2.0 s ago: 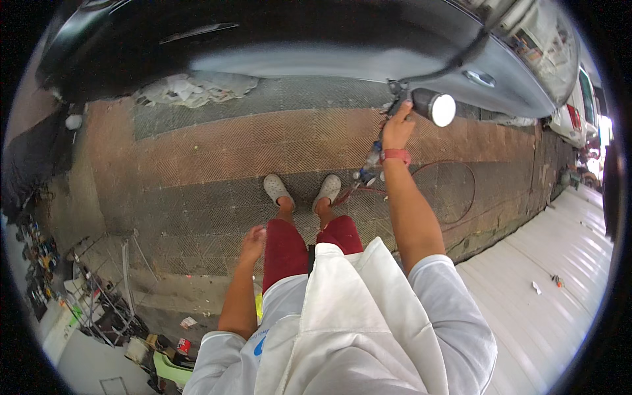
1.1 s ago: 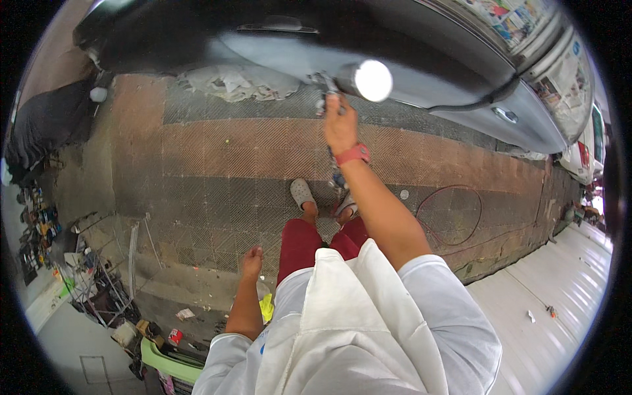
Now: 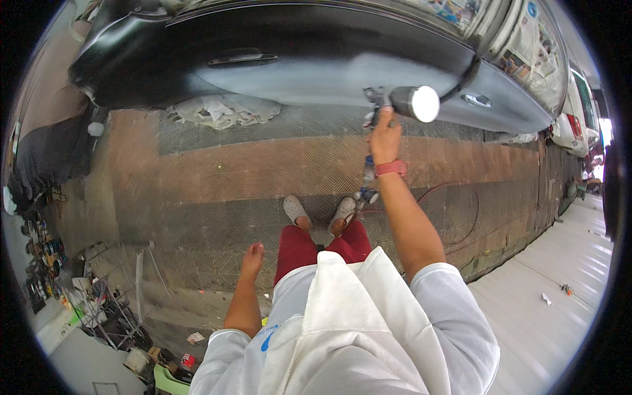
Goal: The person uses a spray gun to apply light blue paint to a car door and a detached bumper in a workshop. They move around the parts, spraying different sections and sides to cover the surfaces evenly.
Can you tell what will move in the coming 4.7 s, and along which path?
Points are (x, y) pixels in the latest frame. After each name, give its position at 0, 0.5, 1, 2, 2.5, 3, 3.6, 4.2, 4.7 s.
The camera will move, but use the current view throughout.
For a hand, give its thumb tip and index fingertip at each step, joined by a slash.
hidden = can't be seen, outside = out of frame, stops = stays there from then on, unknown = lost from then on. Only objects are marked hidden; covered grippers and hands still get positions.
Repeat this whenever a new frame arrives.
paint spray gun with cup: (393, 103) (229, 81) (390, 95) (357, 68) (203, 49) (457, 81) (496, 65) outside outside
red air hose: (427, 197) (391, 213) (352, 223) (416, 206) (239, 225) (361, 231) (392, 209) (282, 215) (340, 205)
left hand: (262, 245)/(259, 244) (242, 252)/(243, 251) (250, 239)/(250, 238) unknown
right hand: (386, 106)/(375, 118) (216, 96)/(224, 88) (381, 100)/(373, 107) (343, 69)/(331, 80) (190, 50)/(193, 70) (455, 76)/(433, 86) (495, 49)/(476, 61) outside/(194, 16) outside

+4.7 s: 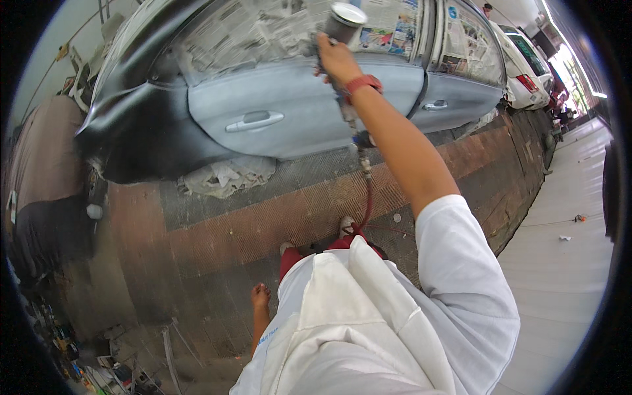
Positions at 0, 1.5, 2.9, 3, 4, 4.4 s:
paint spray gun with cup: (334, 38) (475, 51) outside outside outside outside
red air hose: (368, 207) (472, 167) (409, 144) (402, 144) (420, 129) (462, 128)
left hand: (263, 284)/(262, 283) (331, 234)/(336, 238) (281, 281)/(291, 283) (279, 280)/(287, 283) (258, 272)/(262, 278) (284, 238)/(280, 244)
right hand: (318, 35)/(317, 60) (477, 46)/(466, 58) outside outside outside outside

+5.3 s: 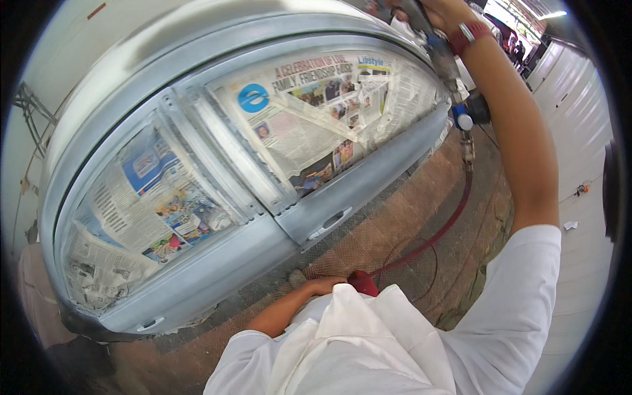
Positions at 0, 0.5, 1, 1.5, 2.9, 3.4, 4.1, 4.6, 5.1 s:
paint spray gun with cup: (423, 22) (453, 44) (467, 63) (474, 91) (63, 151) (35, 274) (44, 306) (46, 305) (51, 323)
red air hose: (434, 240) (444, 206) (459, 207) (446, 202) (251, 339) (176, 359) (137, 394) (125, 388) (133, 394)
left hand: (350, 292)/(351, 287) (377, 253)/(376, 261) (402, 249)/(398, 262) (409, 254)/(406, 264) outside outside outside outside outside
right hand: outside (434, 2)/(425, 14) (465, 54)/(459, 64) (473, 84)/(468, 95) (41, 168)/(67, 165) unknown

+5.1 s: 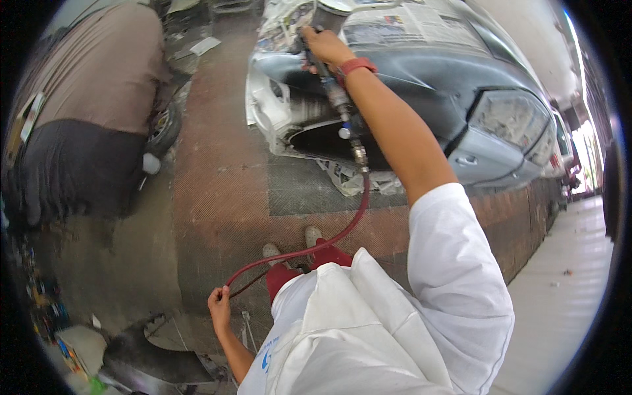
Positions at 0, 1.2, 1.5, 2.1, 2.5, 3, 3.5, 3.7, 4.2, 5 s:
paint spray gun with cup: (320, 38) (421, 90) (298, 57) (441, 122) (489, 160) (391, 145) (422, 164) (456, 176) (422, 175) (419, 183)
red air hose: (314, 249) (339, 251) (272, 244) (348, 258) (369, 245) (291, 251) (324, 263) (345, 254) (317, 262) (328, 269)
left hand: (228, 287)/(227, 297) (258, 255)/(253, 264) (228, 279)/(231, 291) (279, 263)/(268, 269) (303, 249)/(288, 253) (242, 273)/(240, 286) (264, 272)/(254, 282) (287, 263)/(273, 273) (271, 277)/(261, 287) (281, 287)/(268, 294)
right hand: (304, 26)/(304, 48) (415, 83)/(403, 95) (276, 58)/(280, 69) (431, 123)/(423, 128) (483, 154)/(475, 160) (377, 147)/(374, 146) (410, 167)/(407, 171) (448, 174)/(442, 179) (410, 177)/(410, 178) (409, 187)/(406, 189)

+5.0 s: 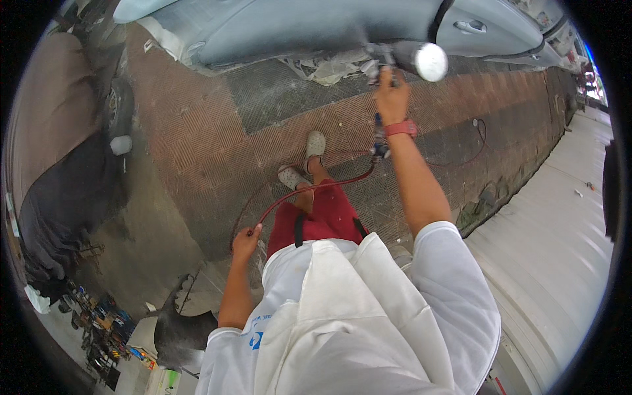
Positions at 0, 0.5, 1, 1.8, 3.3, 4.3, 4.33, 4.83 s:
paint spray gun with cup: (400, 59) (431, 70) (248, 85) (449, 82) (420, 81) (396, 80) (390, 80) (400, 89)
red air hose: (311, 188) (309, 174) (263, 212) (340, 171) (315, 127) (355, 148) (356, 149) (337, 207)
left hand: (260, 226)/(253, 234) (257, 216)/(253, 223) (248, 261)/(252, 268) (303, 218)/(296, 220) (315, 181)/(301, 180) (357, 187)/(344, 178) (358, 187)/(345, 178) (306, 238)/(299, 240)
right hand: (383, 67)/(383, 70) (417, 69)/(414, 75) (237, 103)/(240, 85) (436, 80)/(433, 84) (419, 76)/(413, 78) (388, 86)/(384, 81) (385, 87)/(380, 82) (394, 97)/(385, 98)

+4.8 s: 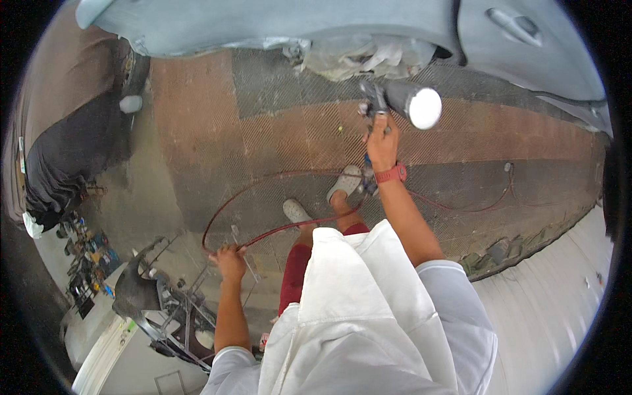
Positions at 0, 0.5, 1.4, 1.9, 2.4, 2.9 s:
paint spray gun with cup: (392, 101) (385, 42) hidden (506, 216) (563, 268) hidden
red air hose: (291, 225) (245, 227) (125, 274) (202, 324) (373, 342) (458, 181)
left hand: (243, 248)/(238, 248) (196, 245)/(192, 242) (29, 241)/(14, 214) unknown
right hand: (377, 112)/(371, 110) (376, 54)/(349, 66) unknown

